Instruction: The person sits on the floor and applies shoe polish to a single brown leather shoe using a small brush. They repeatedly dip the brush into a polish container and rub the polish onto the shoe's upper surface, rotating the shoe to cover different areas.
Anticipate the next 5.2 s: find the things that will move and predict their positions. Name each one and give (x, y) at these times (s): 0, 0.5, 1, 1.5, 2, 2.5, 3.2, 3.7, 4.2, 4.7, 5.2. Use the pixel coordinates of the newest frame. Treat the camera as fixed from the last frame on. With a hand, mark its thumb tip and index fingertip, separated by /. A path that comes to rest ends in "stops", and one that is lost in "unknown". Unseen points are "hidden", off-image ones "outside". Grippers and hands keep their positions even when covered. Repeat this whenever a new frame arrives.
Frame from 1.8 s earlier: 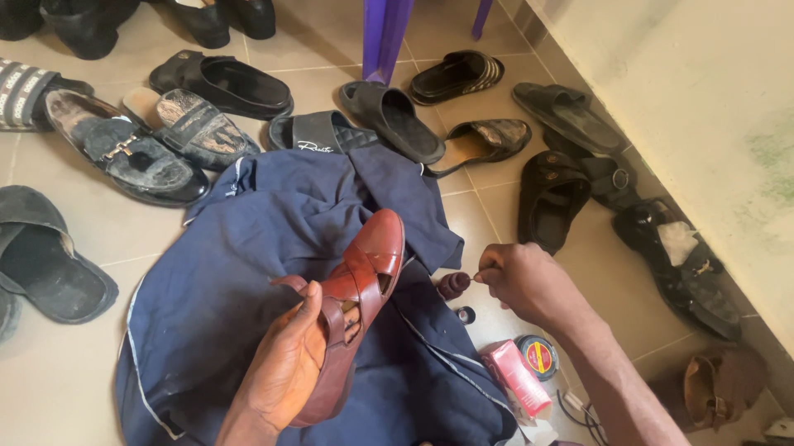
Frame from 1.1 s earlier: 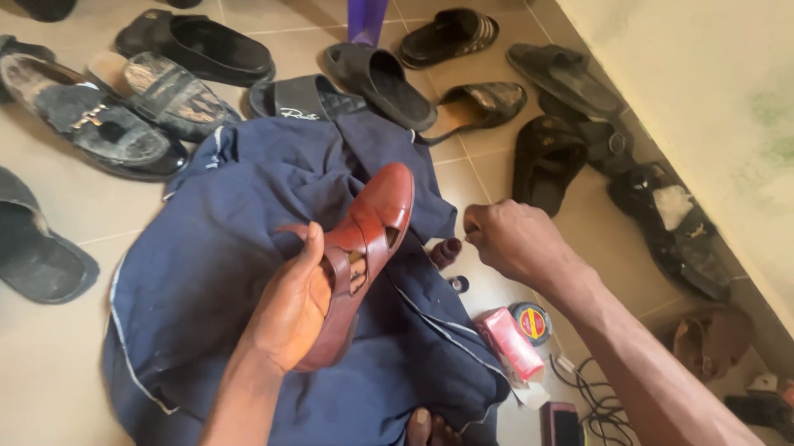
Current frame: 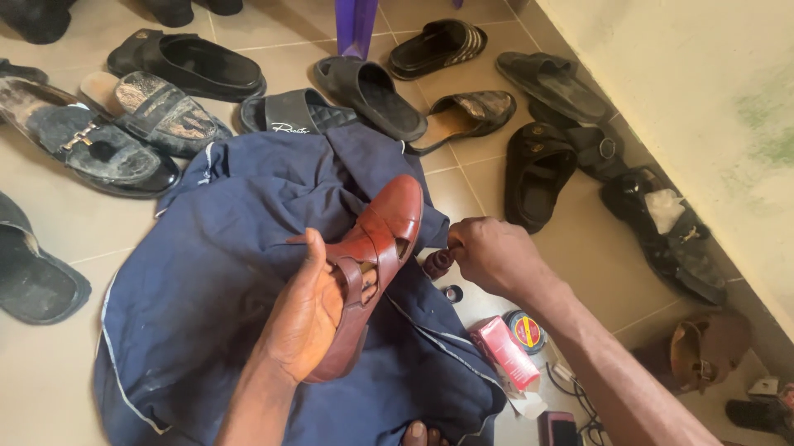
reddish-brown leather shoe: (368, 266) (370, 270) (373, 267) (377, 270) (373, 270) (371, 268) (358, 262) (349, 254) (349, 240) (352, 239) (343, 236)
small wire-handled polish brush: (452, 250) (462, 250) (469, 238) (411, 252) (407, 261) (396, 263) (401, 264) (406, 266) (394, 261) (389, 241) (385, 257)
left hand: (307, 233)/(374, 240) (307, 233)/(374, 235) (313, 233)/(377, 236) (299, 247)/(370, 234) (293, 249)/(371, 233) (281, 250)/(367, 236) (260, 240)/(347, 224) (226, 228)/(332, 215) (182, 221)/(337, 216) (174, 226)/(324, 222) (152, 229)/(321, 205)
right hand: (458, 251)/(455, 249) (481, 248)/(482, 245) (509, 239)/(502, 242) (451, 272)/(443, 277) (441, 286)/(435, 273) (422, 289)/(419, 274) (435, 293)/(424, 273) (441, 296)/(431, 276) (439, 301)/(427, 276) (421, 287)/(427, 273) (410, 306)/(413, 287)

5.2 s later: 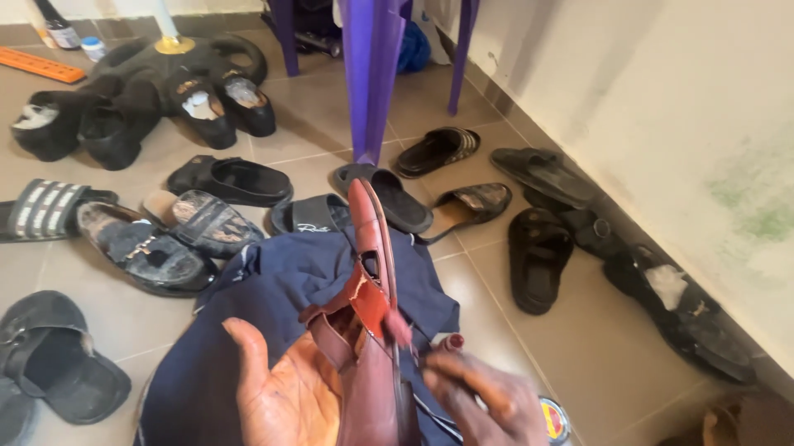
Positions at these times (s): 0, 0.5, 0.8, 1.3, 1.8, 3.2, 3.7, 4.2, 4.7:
reddish-brown leather shoe: (370, 325) (361, 313) (355, 306) (355, 307) (345, 309) (350, 326) (347, 317) (335, 321) (318, 355)
small wire-handled polish brush: (407, 342) (403, 369) (396, 345) (405, 371) (387, 375) (373, 405) (370, 390) (370, 382) (373, 392)
left hand: (221, 325)/(351, 298) (212, 333)/(341, 284) (208, 333)/(338, 283) (199, 331)/(340, 284) (191, 324)/(337, 287) (203, 314)/(336, 295) (187, 324)/(308, 286) (178, 343)/(316, 290) (218, 375)/(301, 341)
right hand: (432, 388)/(433, 370) (425, 401)/(424, 383) (422, 388)/(419, 376) (420, 405)/(418, 400) (430, 388)/(418, 374) (430, 399)/(410, 383) (422, 393)/(407, 380) (412, 403)/(403, 386) (405, 426)/(399, 409)

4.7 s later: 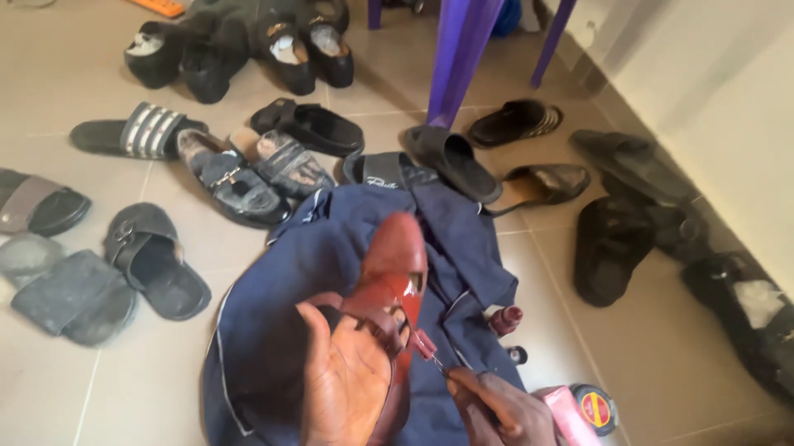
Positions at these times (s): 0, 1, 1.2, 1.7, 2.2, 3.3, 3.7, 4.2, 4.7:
reddish-brown leather shoe: (388, 310) (376, 307) (387, 297) (379, 318) (370, 316) (372, 307) (349, 317) (353, 317) (371, 319)
small wire-handled polish brush: (432, 354) (431, 349) (430, 347) (424, 351) (430, 354) (450, 347) (427, 363) (417, 351) (417, 346)
left hand: (298, 311)/(372, 294) (318, 299)/(367, 299) (333, 300)/(365, 298) (348, 316)/(369, 301) (352, 322)/(377, 324) (340, 317)/(367, 300) (340, 327)/(355, 325) (330, 335)/(356, 336) (352, 344)/(387, 333)
right hand: (460, 392)/(457, 374) (447, 382)/(452, 366) (446, 382)/(450, 368) (438, 386)/(440, 365) (444, 387)/(446, 366) (454, 380)/(451, 381) (436, 384)/(434, 390) (428, 378)/(424, 381) (431, 377)/(424, 376)

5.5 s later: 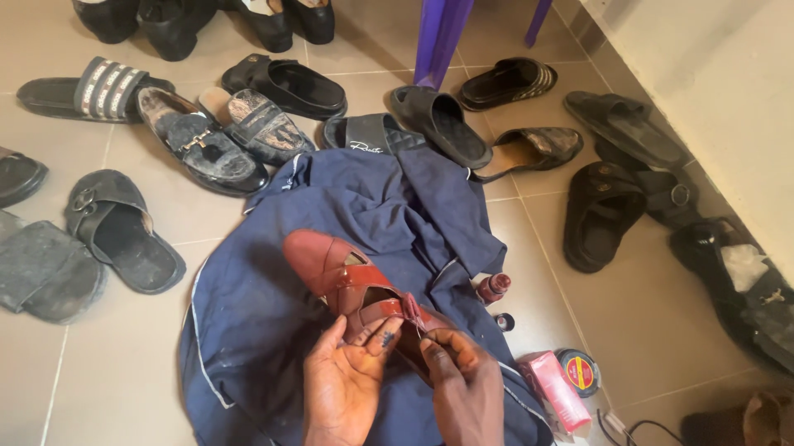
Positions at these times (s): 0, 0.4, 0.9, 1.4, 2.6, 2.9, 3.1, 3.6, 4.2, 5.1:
small wire-handled polish brush: (416, 322) (407, 334) (401, 329) (395, 321) (413, 331) (414, 328) (415, 322) (418, 328) (415, 326) (356, 306)
left hand: (338, 319)/(375, 306) (344, 318)/(389, 320) (354, 315)/(403, 320) (354, 316)/(406, 319) (334, 319)/(371, 306) (334, 316)/(369, 306) (336, 315)/(379, 312) (333, 311)/(367, 300) (340, 293)/(360, 298) (327, 301)/(337, 302)
right hand: (427, 345)/(421, 342) (417, 348)/(414, 340) (417, 349)/(410, 339) (412, 343)/(400, 350) (432, 350)/(427, 357) (430, 352)/(423, 360) (430, 347)/(419, 355) (431, 344)/(421, 354) (429, 346)/(423, 353) (377, 324)/(377, 314)

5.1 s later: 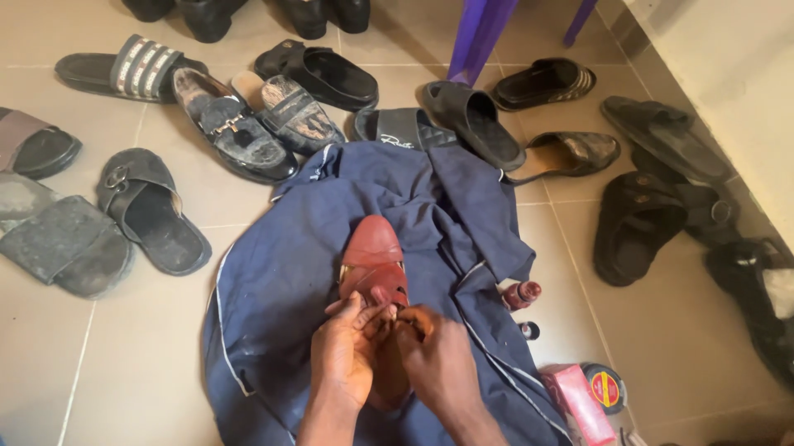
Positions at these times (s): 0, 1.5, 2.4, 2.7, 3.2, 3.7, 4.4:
reddish-brown leather shoe: (375, 282) (374, 284) (377, 291) (370, 284) (356, 271) (257, 181) hidden
small wire-handled polish brush: (386, 305) (386, 305) (402, 300) (385, 293) (399, 260) (429, 240) hidden
left hand: (354, 297)/(363, 298) (331, 295)/(363, 297) (329, 308)/(365, 304) (320, 303)/(353, 303) (282, 302)/(342, 265) (68, 257)/(229, 153) unknown
right hand: (406, 325)/(406, 315) (402, 315)/(397, 301) (419, 300)/(417, 295) (411, 294)/(407, 287) (426, 270)/(424, 262) (469, 275)/(474, 256) (401, 351)/(396, 324)

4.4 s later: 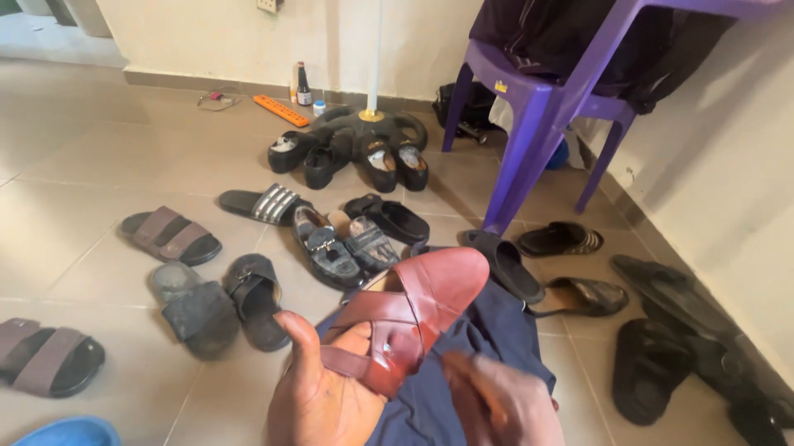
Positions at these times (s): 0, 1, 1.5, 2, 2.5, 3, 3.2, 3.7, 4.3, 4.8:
reddish-brown leather shoe: (404, 322) (448, 356) (450, 371) (394, 384) (388, 392) stops
small wire-handled polish brush: hidden (450, 408) (458, 423) (490, 391) (437, 384) (423, 401) hidden hidden hidden (437, 398)
left hand: (270, 319)/(430, 275) (319, 335)/(445, 347) (382, 301)/(460, 354) (418, 314)/(408, 373) (402, 320)/(393, 378) (401, 319)/(400, 378) (402, 318)/(401, 375) (399, 316)/(400, 372) (393, 314)/(405, 370) (393, 315)/(392, 372)
right hand: (450, 377)/(448, 359) (477, 445)/(481, 428) outside/(481, 440) (505, 408)/(510, 400) (452, 390)/(456, 385) (437, 415)/(441, 411) (438, 420)/(443, 417) (428, 430)/(436, 427) (437, 415)/(443, 414) (453, 397)/(450, 394)

